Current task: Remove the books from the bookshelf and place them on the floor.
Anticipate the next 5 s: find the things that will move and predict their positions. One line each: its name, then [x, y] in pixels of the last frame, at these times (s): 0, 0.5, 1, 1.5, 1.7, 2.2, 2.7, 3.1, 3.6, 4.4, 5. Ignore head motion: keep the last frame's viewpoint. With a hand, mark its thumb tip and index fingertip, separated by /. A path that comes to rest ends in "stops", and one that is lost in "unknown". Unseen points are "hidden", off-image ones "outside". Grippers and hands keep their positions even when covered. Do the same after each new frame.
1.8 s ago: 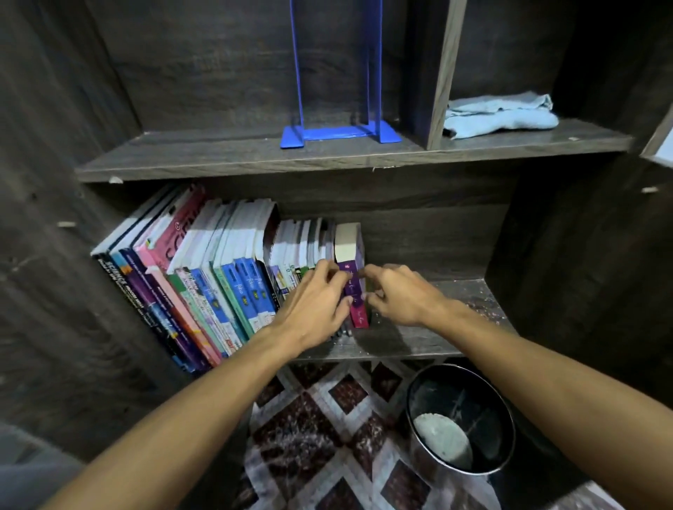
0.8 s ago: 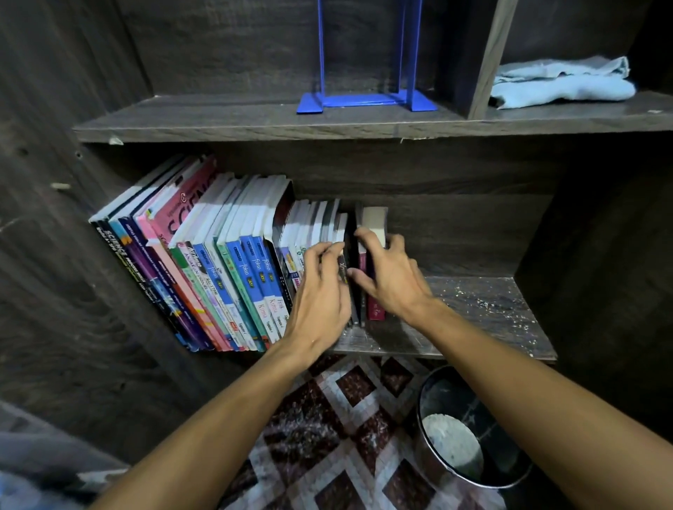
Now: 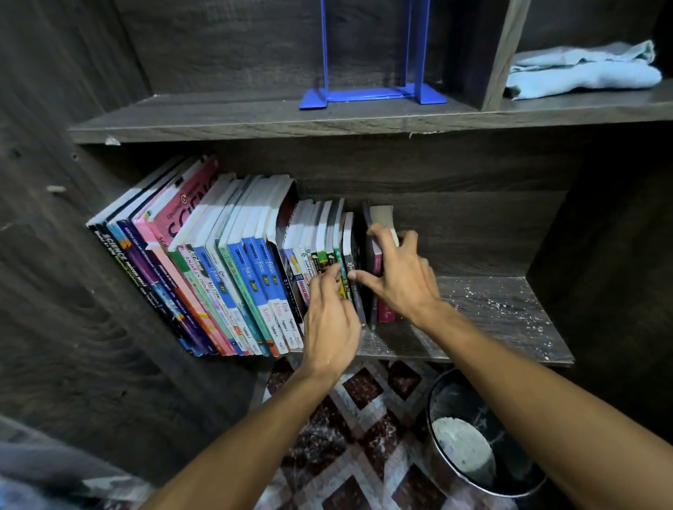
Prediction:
stack of novels with purple and green cover: [380, 263] [375, 259] [385, 251] [390, 258] [391, 273] [382, 374] [371, 483] [369, 498] [370, 483] stops
left hand: [341, 294]/[335, 259] [349, 294]/[340, 256] [397, 307]/[368, 251] [401, 282]/[363, 247] [406, 273]/[361, 252] [349, 323]/[337, 312] [335, 428]/[318, 399] [348, 461]/[340, 438] [356, 466]/[358, 434] [349, 393]/[357, 376] [331, 299]/[322, 265]
right hand: [351, 271]/[373, 228] [365, 261]/[376, 227] [373, 260]/[402, 225] [404, 239]/[400, 236] [405, 266]/[407, 235] [379, 339]/[386, 296] [358, 442]/[399, 381] [375, 474]/[371, 438] [396, 478]/[386, 444] [373, 388]/[358, 380] [327, 290]/[351, 266]

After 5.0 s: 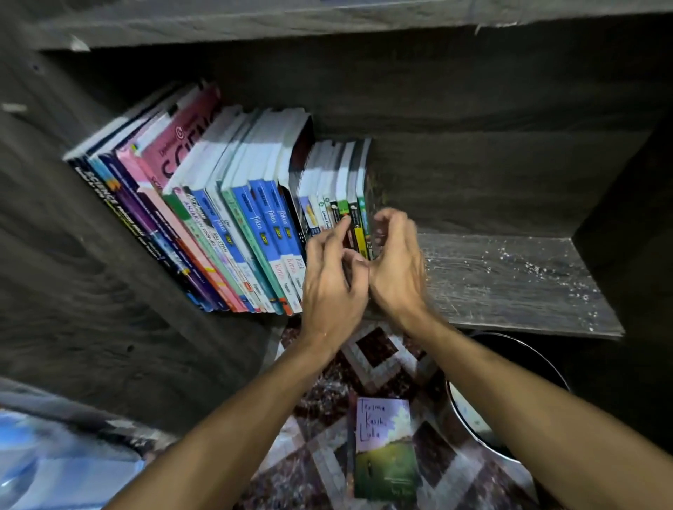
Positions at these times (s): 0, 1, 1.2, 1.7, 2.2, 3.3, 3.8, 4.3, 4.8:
stack of comics with colorful Newsflash cover: [354, 205] [368, 196] [382, 214] [354, 359] [321, 438] [310, 431] [302, 450] stops
left hand: [352, 257]/[343, 217] [392, 216]/[394, 178] [381, 215]/[383, 180] [305, 282]/[332, 269] [304, 397]/[305, 368] [296, 424]/[305, 414] [323, 375]/[334, 358] [331, 280]/[338, 241] [335, 254]/[324, 206]
right hand: [348, 246]/[376, 220] [390, 265]/[383, 229] [389, 246]/[389, 207] [362, 320]/[373, 265] [333, 411]/[346, 373] [332, 426]/[330, 407] [345, 367]/[333, 362] [355, 259]/[349, 245] [333, 234]/[351, 203]

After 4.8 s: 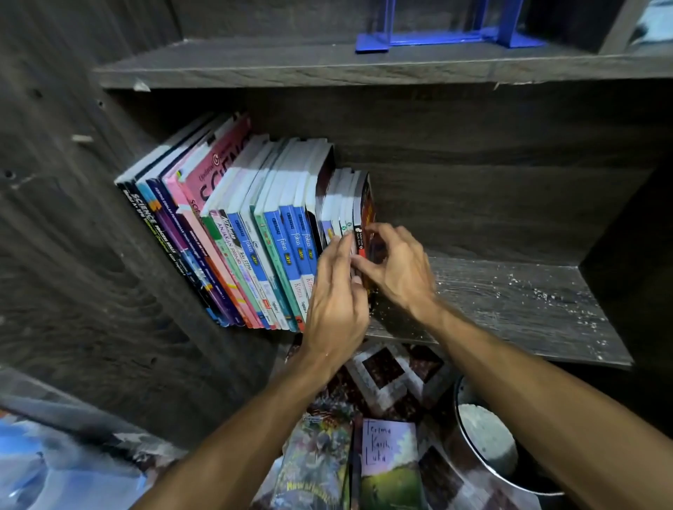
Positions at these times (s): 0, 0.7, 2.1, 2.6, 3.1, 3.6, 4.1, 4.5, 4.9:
stack of books with red and black Cerita Hantu cover: [354, 219] [365, 219] [335, 464] [317, 451] [320, 451] [317, 474] stops
stack of books topped by white and yellow page: [320, 223] [320, 223] [320, 223] [320, 223] [320, 223] [320, 223] [320, 223] [333, 218] [344, 225]
left hand: [354, 276]/[346, 230] [395, 240]/[389, 205] [320, 437]/[318, 402] [304, 452]/[308, 436] [310, 447]/[310, 422] [331, 375]/[335, 342] [344, 299]/[335, 252] [333, 288]/[323, 241] [322, 289]/[309, 241]
right hand: [351, 255]/[369, 227] [378, 267]/[375, 244] [347, 440]/[353, 407] [332, 460]/[330, 435] [342, 448]/[336, 433] [356, 369]/[337, 346] [349, 255]/[336, 210] [342, 252]/[328, 201] [314, 265]/[344, 208]

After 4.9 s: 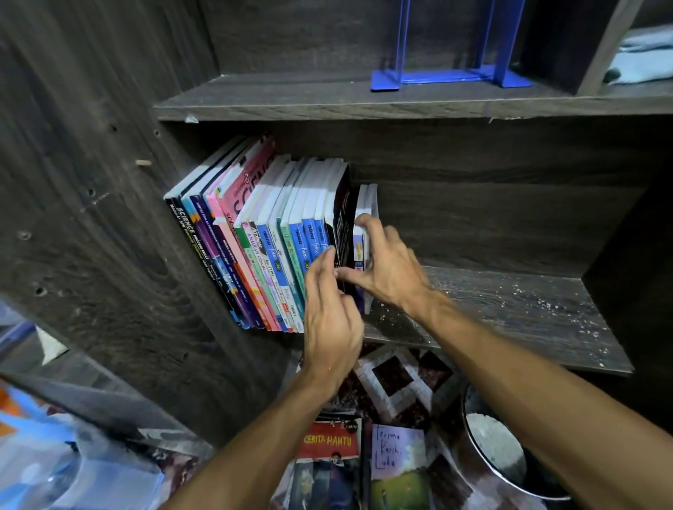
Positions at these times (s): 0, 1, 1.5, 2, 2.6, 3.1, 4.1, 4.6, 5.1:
stack of books topped by white and yellow page: [359, 237] [355, 228] [392, 305] [402, 451] [325, 478] [323, 457] [311, 467] stops
stack of textbooks with blue Fokus Kimia cover: [302, 244] [302, 244] [302, 244] [302, 244] [302, 244] [302, 244] [302, 244] [302, 244] [319, 246]
left hand: [338, 293]/[327, 250] [376, 268]/[371, 226] [380, 281]/[371, 237] [345, 394]/[346, 359] [315, 446]/[308, 422] [312, 439]/[301, 416] [325, 374]/[332, 360] [306, 296]/[293, 267] [309, 290]/[289, 261]
right hand: [331, 272]/[358, 222] [385, 272]/[363, 238] [400, 271]/[402, 246] [401, 394]/[406, 350] [345, 462]/[350, 424] [348, 463]/[366, 421] [350, 386]/[336, 375] [307, 279]/[329, 268] [310, 274]/[330, 243]

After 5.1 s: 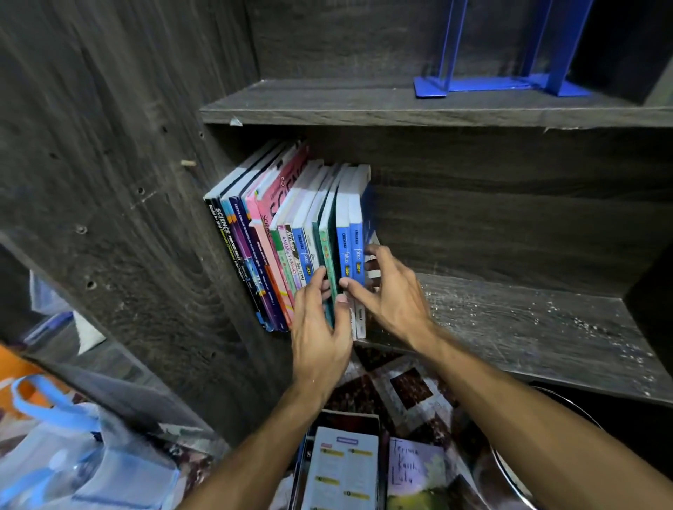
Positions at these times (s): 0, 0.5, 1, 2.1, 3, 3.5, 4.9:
stack of textbooks with blue Fokus Kimia cover: [351, 252] [372, 241] [357, 236] outside [454, 507] [436, 475] [427, 476]
left hand: [340, 296]/[321, 266] [374, 295]/[350, 255] [389, 257]/[387, 217] [374, 401]/[380, 374] [416, 470]/[410, 429] [406, 457]/[393, 420] [398, 397]/[400, 386]
right hand: [341, 280]/[361, 249] [369, 279]/[382, 259] [373, 294]/[367, 257] [462, 432]/[469, 438] [458, 492]/[469, 447] [442, 476]/[451, 432] [401, 398]/[400, 396]

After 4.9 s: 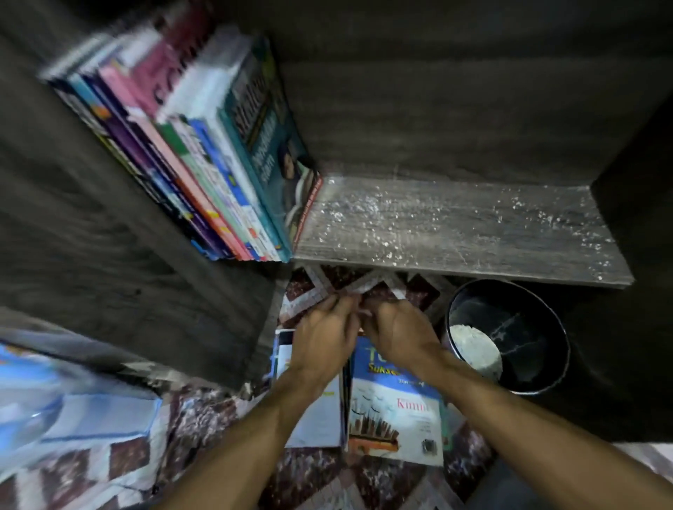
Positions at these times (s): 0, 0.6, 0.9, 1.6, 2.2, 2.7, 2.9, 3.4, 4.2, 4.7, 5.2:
stack of workbooks with teal Strategi cover: [263, 158] [263, 158] [263, 158] [255, 125] [283, 184] [308, 341] [312, 389] [298, 399] [299, 384] [300, 384] [275, 400]
left hand: [354, 311]/[358, 301] [255, 200]/[227, 153] [259, 197]/[230, 150] [274, 146]/[234, 79] [185, 126]/[186, 58] [232, 275]/[239, 237] [256, 330]/[261, 302] [275, 368]/[270, 335] [279, 358]/[278, 326] [286, 368]/[288, 339] [252, 279]/[254, 258]
right hand: [358, 312]/[359, 310] [247, 196]/[261, 150] [245, 197]/[262, 146] [283, 209]/[269, 150] [309, 134]/[337, 123] [336, 308]/[352, 265] [334, 356]/[357, 309] [325, 380]/[346, 347] [324, 392]/[346, 349] [327, 384]/[341, 346] [276, 288]/[265, 274]

